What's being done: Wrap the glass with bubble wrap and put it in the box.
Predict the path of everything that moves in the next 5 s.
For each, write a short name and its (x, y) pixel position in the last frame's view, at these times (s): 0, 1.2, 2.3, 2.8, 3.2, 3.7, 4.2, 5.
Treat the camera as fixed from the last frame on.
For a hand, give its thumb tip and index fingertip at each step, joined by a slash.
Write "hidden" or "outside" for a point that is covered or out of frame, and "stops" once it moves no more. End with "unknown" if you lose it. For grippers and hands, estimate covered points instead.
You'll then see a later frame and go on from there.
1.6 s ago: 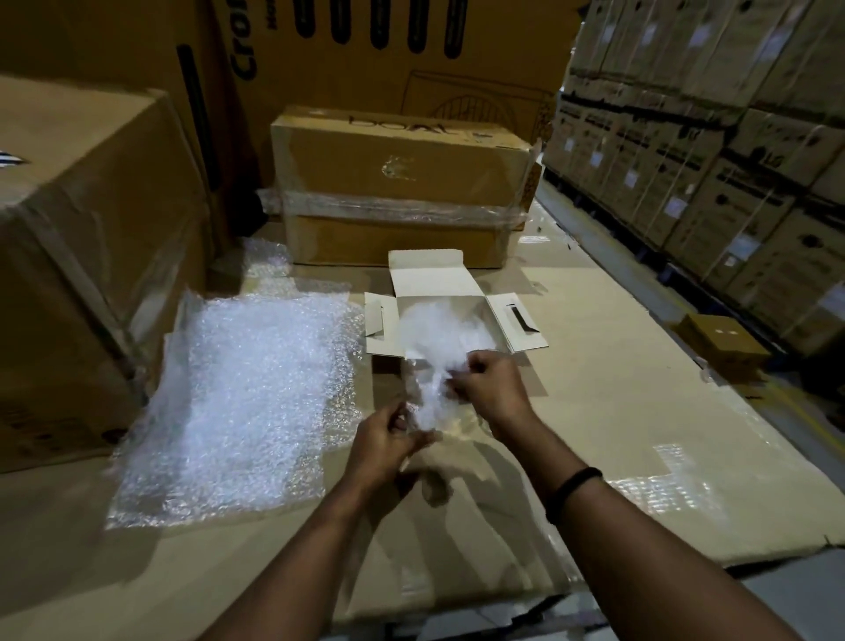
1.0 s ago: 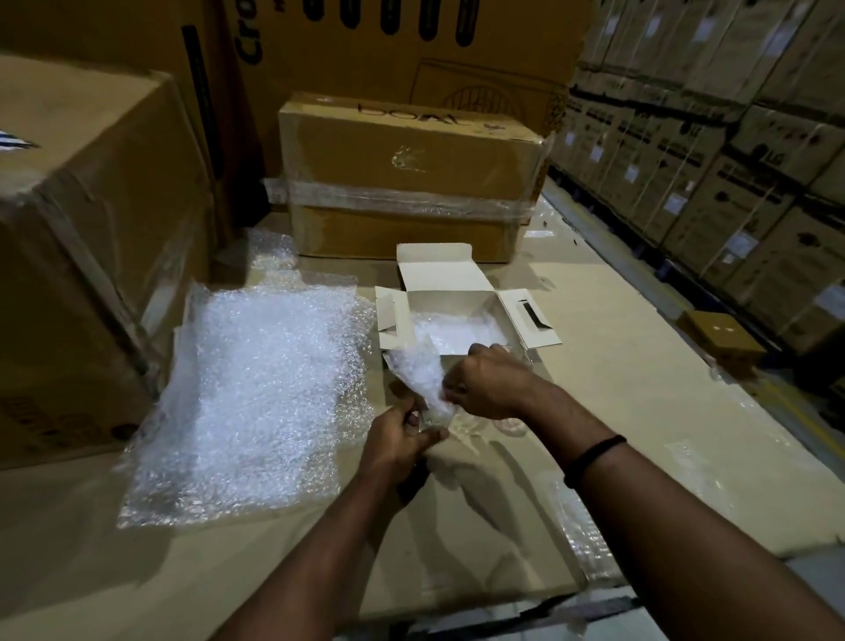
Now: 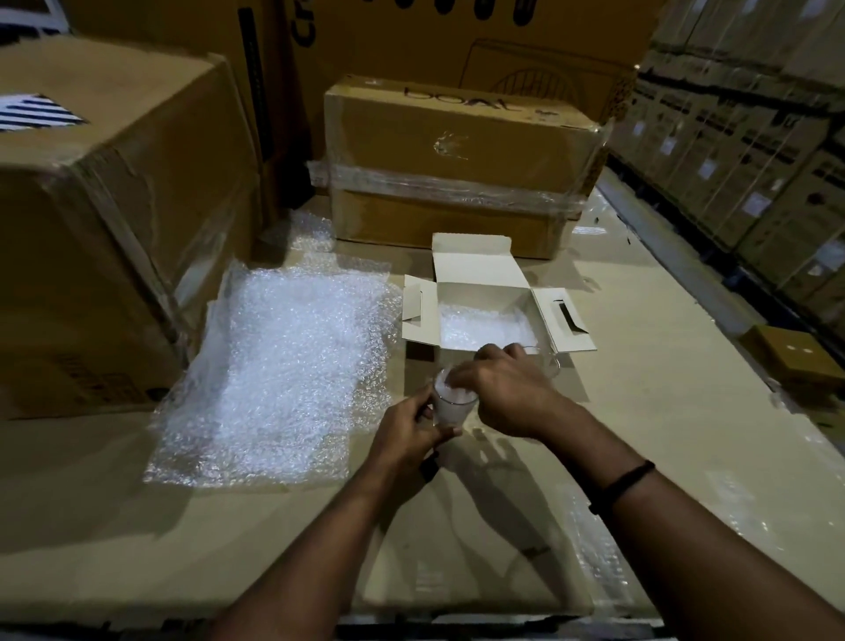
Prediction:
bubble wrap sheet: hidden (301, 355) (298, 364) (293, 366) (287, 367) (381, 482) (580, 493) (614, 476)
left hand: (463, 430)/(451, 391) (316, 379)/(302, 356) (298, 378)/(300, 382) (261, 394)/(230, 365) (253, 390)/(253, 384) (358, 412)/(329, 401) (530, 502)/(521, 473) (580, 499)/(561, 457)
right hand: (479, 391)/(441, 374) (396, 467)/(386, 427) (357, 446)/(365, 400) (314, 403)/(313, 394) (347, 345)/(335, 351) (482, 475)/(446, 484) (664, 449)/(629, 457) (663, 437)/(663, 445)

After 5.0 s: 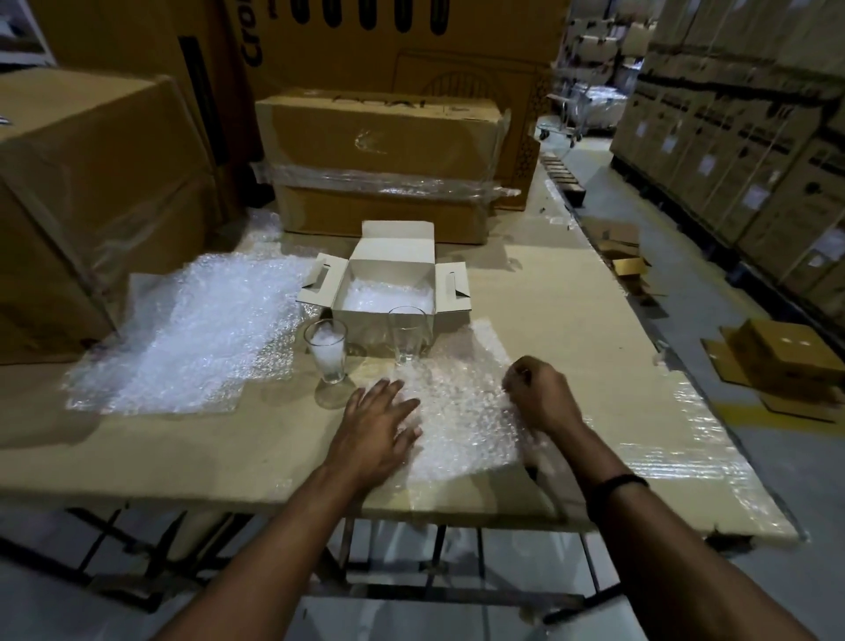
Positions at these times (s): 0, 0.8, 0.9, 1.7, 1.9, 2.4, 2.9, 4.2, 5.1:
bubble wrap sheet: (456, 410) (414, 425) (416, 422) (390, 400) (400, 421) (368, 362) (303, 328) (312, 337) (311, 342)
left hand: (417, 426)/(418, 397) (374, 412)/(388, 375) (374, 414)/(391, 388) (380, 422)/(387, 413) (375, 428)/(387, 415) (340, 381)/(316, 344) (340, 375)/(330, 357) (333, 368)/(329, 339) (336, 371)/(331, 341)
right hand: (509, 379)/(507, 385) (396, 411)/(409, 427) (420, 389)/(426, 405) (398, 442)/(413, 433) (426, 409)/(431, 398) (389, 373)/(384, 366) (332, 323)/(336, 323) (323, 327)/(321, 329) (330, 334)/(310, 326)

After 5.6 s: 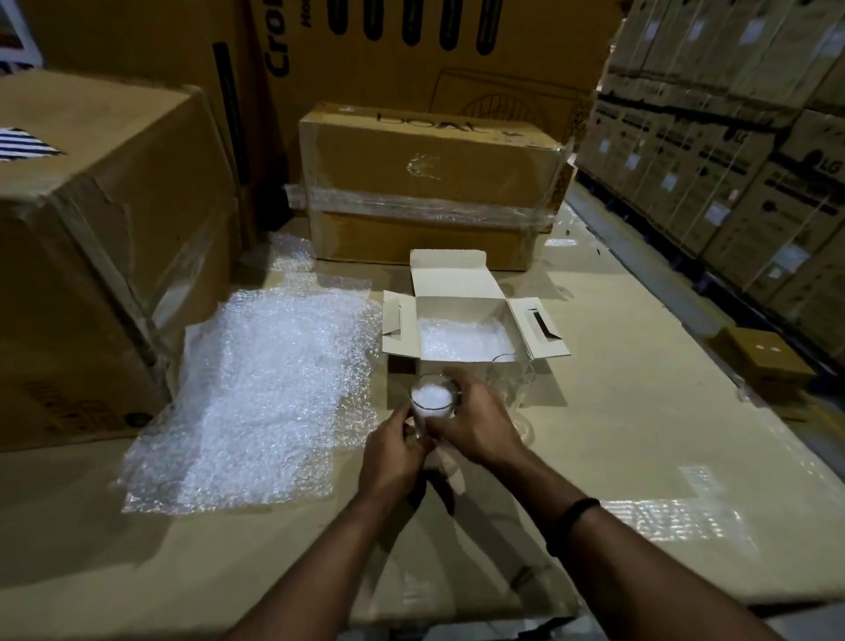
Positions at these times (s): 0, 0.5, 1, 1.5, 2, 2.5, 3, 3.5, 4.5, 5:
clear drinking glass: (433, 406) (454, 324) (440, 337) stops
bubble wrap sheet: (433, 399) (453, 320) (440, 334) stops
bubble wrap sheet: hidden hidden hidden (278, 370) (276, 385) (323, 437) (436, 445) (382, 459) (422, 455) (423, 450)
left hand: (438, 433)/(432, 404) (445, 398)/(435, 365) (435, 395)/(421, 369) (317, 381)/(307, 359) (273, 365)/(280, 354) (369, 477)/(381, 466) (442, 481)/(437, 441) (344, 444)/(350, 430) (394, 457)/(400, 425) (389, 468)/(414, 447)
right hand: (422, 421)/(442, 366) (444, 312)/(460, 314) (430, 322)/(452, 330) (414, 369)/(406, 360) (374, 427)/(382, 401) (381, 399)/(380, 399) (503, 407)/(488, 403) (367, 488)/(375, 434) (459, 456)/(443, 437) (443, 460)/(456, 447)

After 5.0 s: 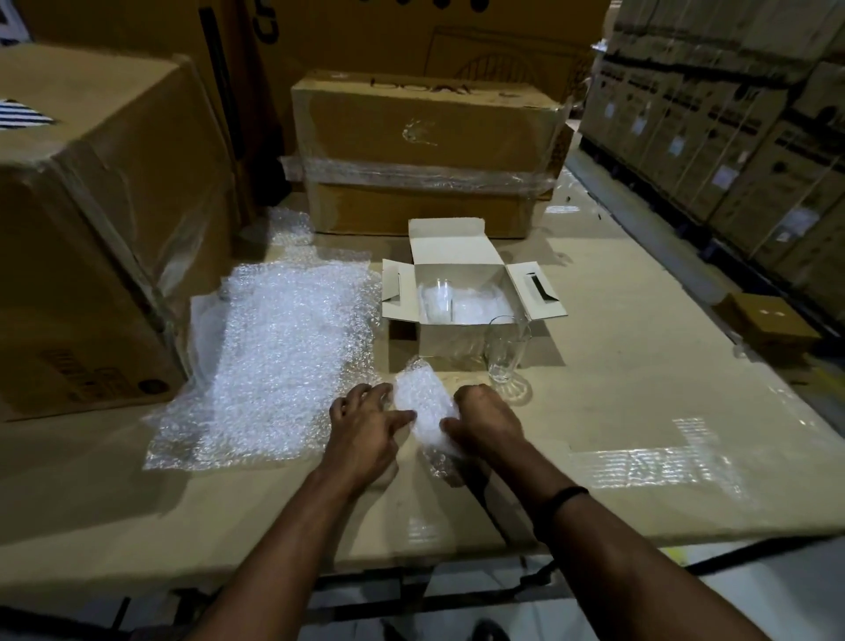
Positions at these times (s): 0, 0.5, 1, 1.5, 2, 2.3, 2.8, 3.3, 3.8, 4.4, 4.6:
bubble wrap sheet: (426, 410) (549, 320) (505, 308) (503, 338) (505, 348) stops
bubble wrap sheet: hidden hidden hidden hidden hidden hidden (299, 341) (297, 343) (300, 340) (380, 399) (418, 383)
left hand: (394, 426)/(417, 407) (456, 397)/(456, 375) (522, 362)/(495, 346) (524, 364)/(501, 359) (519, 368)/(499, 349) (456, 368)/(464, 336) (296, 359)/(295, 356) (318, 345)/(316, 345) (316, 366)/(307, 394) (273, 337)/(295, 349) (333, 376)/(327, 356)
right hand: (446, 417)/(458, 406) (567, 340)/(565, 334) (547, 325)/(536, 313) (534, 334)/(501, 332) (537, 342)/(498, 341) (539, 326)/(508, 314) (369, 401)/(364, 372) (367, 403)/(364, 373) (378, 336)/(370, 339) (472, 368)/(461, 364) (502, 360)/(468, 372)

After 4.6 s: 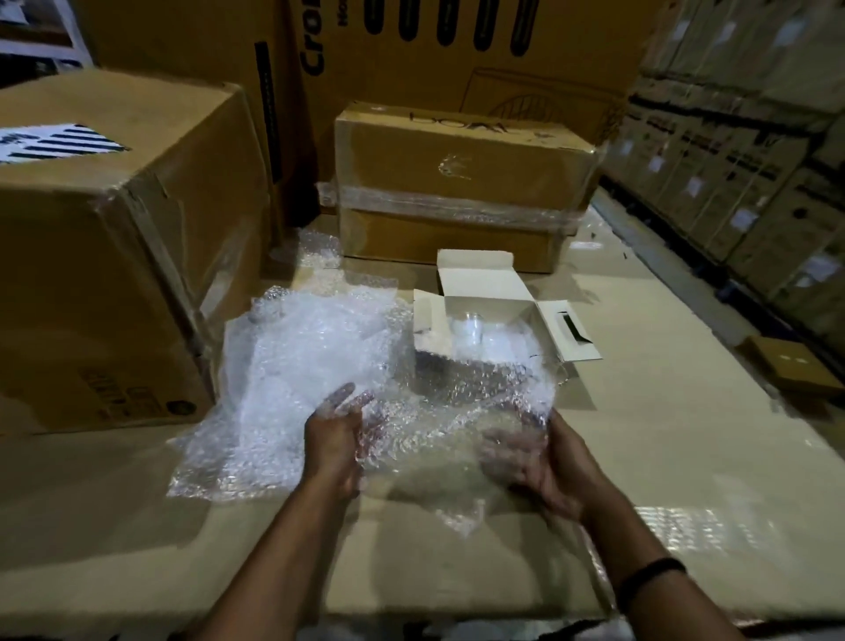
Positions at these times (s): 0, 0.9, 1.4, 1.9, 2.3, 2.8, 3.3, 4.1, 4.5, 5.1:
bubble wrap sheet: (449, 423) (569, 485) (581, 500) (575, 517) (527, 523) (504, 512) (532, 521) (499, 514) (576, 465) (613, 351)
left hand: (362, 410)/(357, 388) (503, 497)/(494, 456) (602, 509)/(571, 456) (541, 478)/(522, 433) (476, 483)/(473, 450) (477, 479)/(476, 452) (487, 506)/(492, 493) (455, 481)/(470, 467) (457, 474)/(457, 449) (554, 421)/(519, 388)
right hand: (538, 405)/(499, 414) (650, 497)/(641, 471) (699, 498)/(659, 434) (697, 491)/(642, 410) (497, 508)/(489, 419) (511, 503)/(519, 460) (596, 505)/(594, 495) (510, 511)/(526, 507) (612, 471)/(622, 467) (639, 386)/(647, 389)

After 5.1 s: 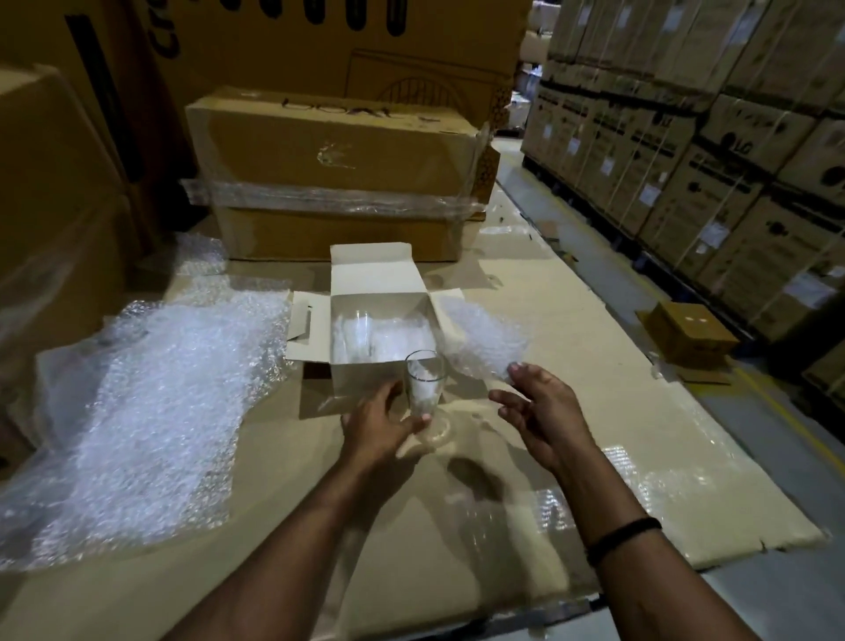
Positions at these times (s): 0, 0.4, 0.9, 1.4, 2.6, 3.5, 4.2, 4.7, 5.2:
clear drinking glass: (424, 383) (424, 390) (422, 395) (425, 391) (426, 383) (427, 383) (423, 385) (423, 375) (419, 306)
bubble wrap sheet: (481, 338) (413, 360) (412, 362) (414, 360) (426, 355) (431, 368) (425, 371) (422, 365) (423, 299)
left hand: (434, 415)/(407, 383) (438, 401)/(416, 381) (433, 405)/(420, 387) (440, 400)/(422, 383) (437, 401)/(419, 388) (441, 403)/(412, 372) (440, 403)/(420, 379) (391, 410)/(387, 389) (360, 396)/(341, 355)
right hand: (507, 370)/(513, 372) (441, 351)/(437, 348) (459, 367)/(424, 369) (454, 371)/(444, 383) (433, 358)/(403, 334) (473, 347)/(431, 346) (452, 385)/(415, 369) (414, 388)/(424, 335) (421, 330)/(420, 276)

